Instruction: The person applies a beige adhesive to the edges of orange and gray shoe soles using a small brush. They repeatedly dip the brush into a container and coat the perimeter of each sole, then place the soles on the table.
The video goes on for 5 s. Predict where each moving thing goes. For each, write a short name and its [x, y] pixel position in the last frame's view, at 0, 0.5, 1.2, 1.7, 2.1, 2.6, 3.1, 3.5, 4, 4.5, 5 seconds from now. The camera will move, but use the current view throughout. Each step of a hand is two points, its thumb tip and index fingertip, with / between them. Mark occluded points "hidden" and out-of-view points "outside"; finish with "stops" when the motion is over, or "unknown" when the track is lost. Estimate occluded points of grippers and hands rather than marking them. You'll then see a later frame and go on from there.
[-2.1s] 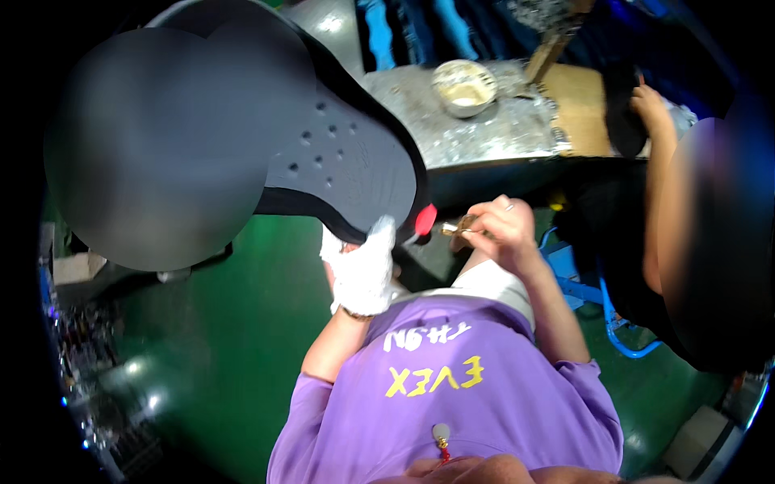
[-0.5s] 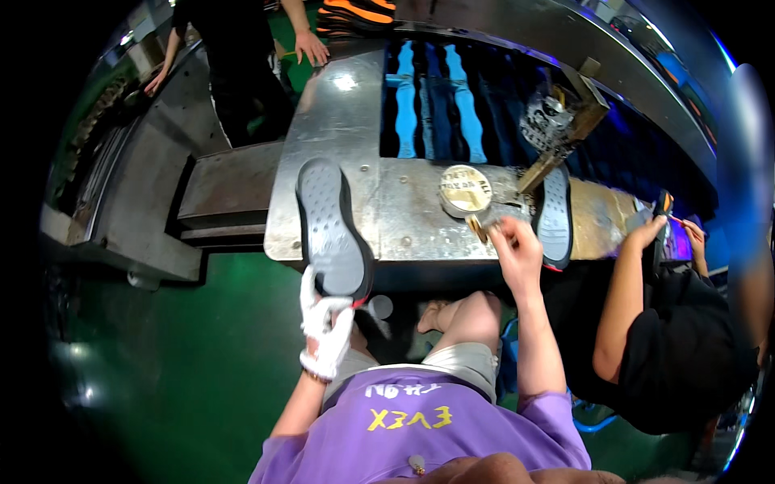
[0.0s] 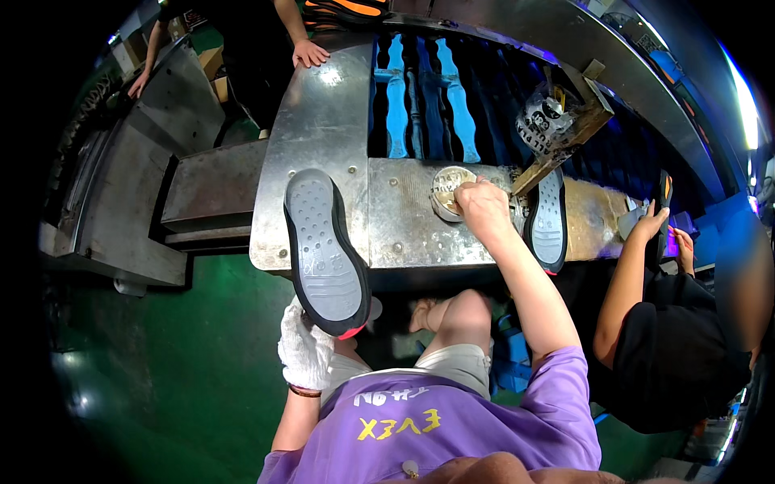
gray shoe sole with black rim and red tab: [325, 250] [332, 247] [218, 269] [227, 300] [241, 298] [243, 276] [243, 273] [243, 272] [241, 292] [257, 292] [246, 283]
small glue brush: [460, 194] [461, 193] [404, 296] [399, 292] [400, 285] [410, 282] [398, 295] [402, 316] [390, 297] [394, 286] [403, 276]
left hand: [319, 314]/[308, 300] [303, 277]/[326, 266] [336, 309]/[328, 295] [351, 324]/[339, 306] [361, 321]/[344, 306] [355, 319]/[342, 297] [346, 317]/[332, 293] [342, 315]/[325, 293] [336, 312]/[327, 304] [351, 315]/[337, 299] [356, 314]/[342, 296]
right hand: [460, 199]/[466, 201] [467, 200]/[474, 199] [426, 314]/[420, 308] [408, 312]/[414, 305] [402, 299]/[412, 299] [416, 292]/[423, 295] [415, 311]/[420, 306] [424, 325]/[425, 321] [394, 306]/[406, 311] [392, 294]/[405, 300] [405, 281]/[416, 290]

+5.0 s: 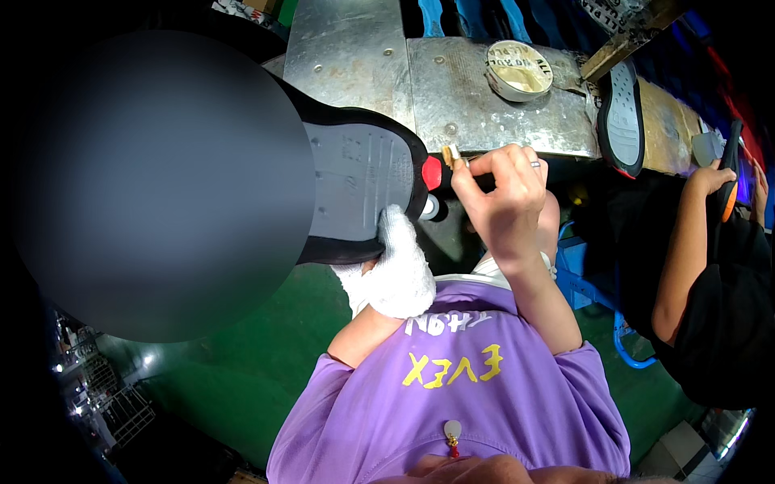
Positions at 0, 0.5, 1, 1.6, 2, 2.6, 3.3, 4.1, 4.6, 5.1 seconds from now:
gray shoe sole with black rim and red tab: [236, 181] [236, 181] [230, 186] [234, 184] [232, 184] [230, 181] [239, 156] [205, 201] [235, 128] [555, 150]
small glue brush: [459, 160] [444, 187] [450, 184] [450, 183] [459, 166] [453, 178] [474, 182] [469, 235] stops
left hand: [401, 208]/[384, 188] [389, 205]/[372, 188] [381, 207]/[357, 191] [382, 204]/[345, 189] [391, 214]/[362, 196] [378, 207]/[373, 196] [327, 190]/[308, 176] [226, 213]/[228, 186] [363, 185]/[319, 166] [526, 216]/[505, 168]
right hand: [461, 167]/[476, 177] [449, 193]/[466, 201] [448, 199]/[465, 204] [450, 194]/[469, 203] [460, 177]/[477, 186] [454, 191]/[472, 199] [482, 190]/[493, 197] [475, 230]/[482, 233] [475, 228]/[483, 232] [466, 225]/[471, 226]

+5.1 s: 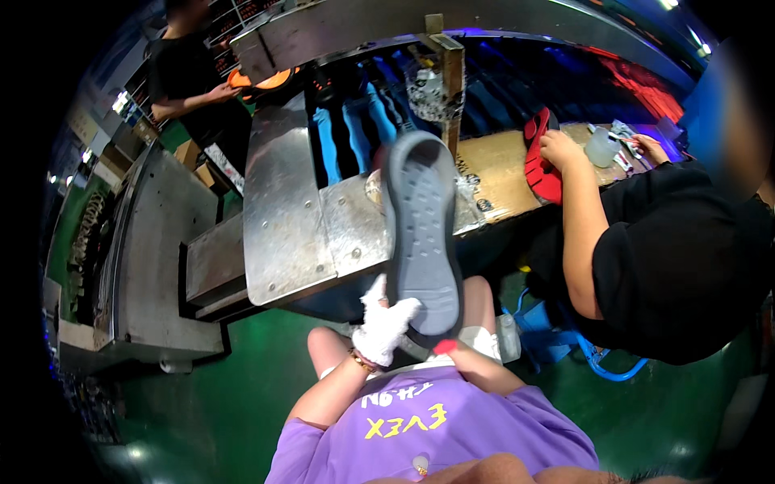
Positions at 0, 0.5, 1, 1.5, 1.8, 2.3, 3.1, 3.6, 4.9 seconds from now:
gray shoe sole with black rim and red tab: [423, 240] [503, 181] stops
orange shoe sole with black rim: hidden hidden [284, 174] [295, 180] [296, 245] [311, 247] [235, 253] [203, 306] [213, 288]
small glue brush: [419, 330] [416, 327] [417, 327] [406, 225] [402, 189] [397, 193] [394, 218] [346, 274] [351, 281]
left hand: [419, 296]/[400, 267] [484, 223]/[463, 197] [342, 280]/[319, 249] [317, 226]/[314, 221] [303, 310]/[291, 300] [289, 283]/[304, 271] [306, 282]/[297, 270] [306, 301]/[309, 292] [301, 307]/[326, 303]
right hand: [414, 325]/[420, 325] [416, 326]/[424, 327] [417, 321]/[425, 323] [418, 229]/[424, 225] [404, 191]/[410, 187] [399, 195]/[405, 192] [407, 228]/[408, 222] [359, 290]/[360, 281] [368, 291]/[367, 284]

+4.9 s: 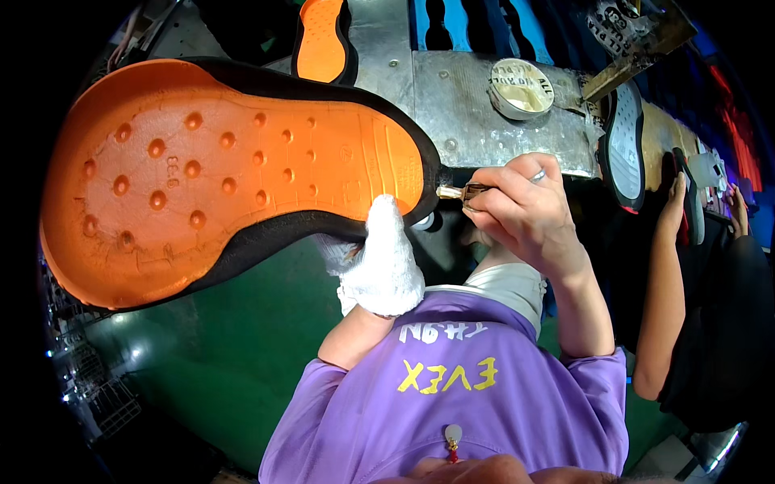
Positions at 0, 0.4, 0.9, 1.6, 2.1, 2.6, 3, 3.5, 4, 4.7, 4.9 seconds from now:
orange shoe sole with black rim: [232, 169] [232, 189] [238, 185] [239, 169] [235, 178] [239, 180] [240, 186] [242, 187] [246, 174] [242, 180] [244, 181]
small glue brush: [459, 192] [462, 196] [458, 180] [459, 183] [471, 183] [457, 199] [461, 191] [464, 180] [469, 182] [468, 200] [481, 183]
left hand: [363, 204]/[400, 204] [373, 204]/[400, 198] [391, 205]/[402, 199] [375, 200]/[411, 204] [361, 197]/[399, 194] [367, 199]/[404, 198] [368, 203]/[410, 205] [374, 209]/[415, 215] [374, 207]/[417, 209] [369, 207]/[414, 208] [372, 207]/[420, 210]
right hand: [477, 213]/[484, 206] [472, 214]/[484, 207] [461, 199]/[474, 196] [461, 198]/[475, 198] [467, 203]/[483, 199] [464, 213]/[480, 213] [464, 209]/[480, 206] [467, 199]/[480, 196] [481, 200]/[494, 199] [482, 218]/[493, 215] [491, 201]/[503, 199]

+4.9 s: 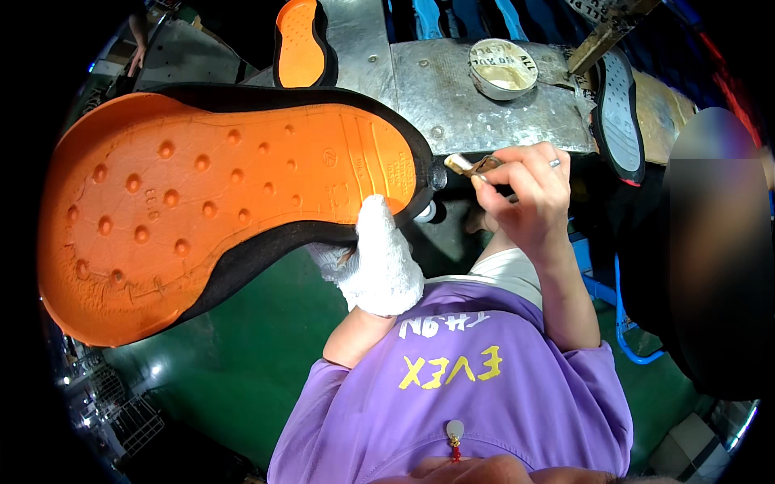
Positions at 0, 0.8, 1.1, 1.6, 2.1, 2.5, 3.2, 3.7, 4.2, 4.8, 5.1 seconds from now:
orange shoe sole with black rim: [228, 191] [232, 175] [246, 161] [215, 167] [243, 161] [587, 184] [629, 108] stops
orange shoe sole with black rim: [302, 45] [302, 45] [302, 45] [302, 45] [302, 45] [302, 45] [300, 51] [344, 142] [360, 142] [362, 131] [281, 133]
small glue brush: [467, 167] [458, 189] [466, 207] [458, 234] [465, 238] [466, 236] [468, 232] [527, 107] [504, 82] [518, 72] [526, 127]
left hand: [359, 203]/[409, 202] [374, 209]/[387, 200] [370, 200]/[366, 187] [225, 191]/[227, 150] [269, 191]/[268, 157] [561, 217]/[563, 195] [316, 110]/[307, 91] [335, 211]/[327, 191] [323, 185]/[349, 161] [356, 172]/[378, 144] [366, 178]/[363, 164]
right hand: [480, 185]/[492, 182] [479, 208]/[488, 202] [487, 221]/[497, 215] [471, 233]/[480, 233] [470, 234]/[477, 235] [475, 223]/[489, 208] [472, 228]/[479, 231] [540, 113]/[550, 116] [506, 81]/[517, 81] [531, 84]/[533, 79] [526, 146]/[529, 136]

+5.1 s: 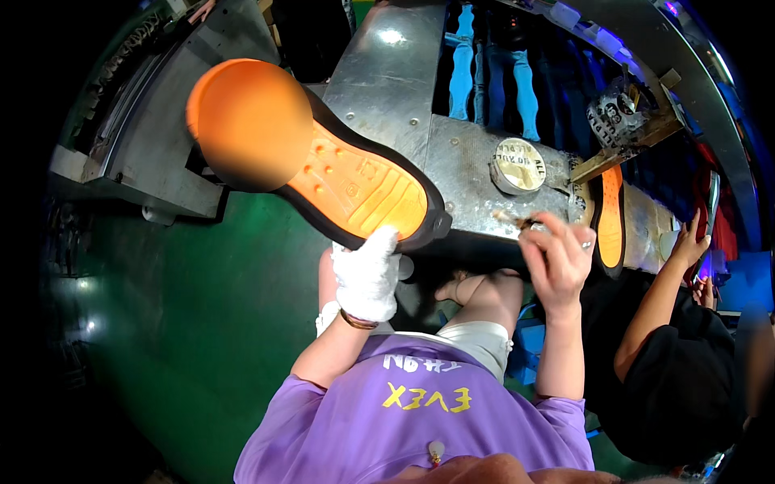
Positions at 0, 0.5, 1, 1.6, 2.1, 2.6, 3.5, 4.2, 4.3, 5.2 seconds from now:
orange shoe sole with black rim: [317, 157] [249, 194] [246, 205] [253, 188] [250, 196] [253, 192] [249, 186] [247, 197] [250, 200] [241, 217]
small glue brush: [528, 224] [459, 244] [461, 232] [459, 238] [465, 253] [468, 233] [461, 242] [468, 239] [464, 239] [454, 257]
left hand: [389, 229]/[388, 215] [413, 259]/[425, 248] [408, 262]/[418, 245] [407, 262]/[428, 246] [408, 262]/[410, 245] [411, 271]/[406, 252] [410, 273]/[398, 256] [402, 266]/[398, 252] [395, 261]/[402, 257] [384, 262]/[403, 275]
right hand: [524, 238]/[529, 231] [475, 266]/[477, 258] [465, 254]/[474, 248] [470, 261]/[481, 256] [473, 273]/[484, 270] [469, 249]/[479, 250] [459, 258]/[470, 259] [467, 256]/[479, 258] [468, 255]/[479, 257] [460, 275]/[472, 271]

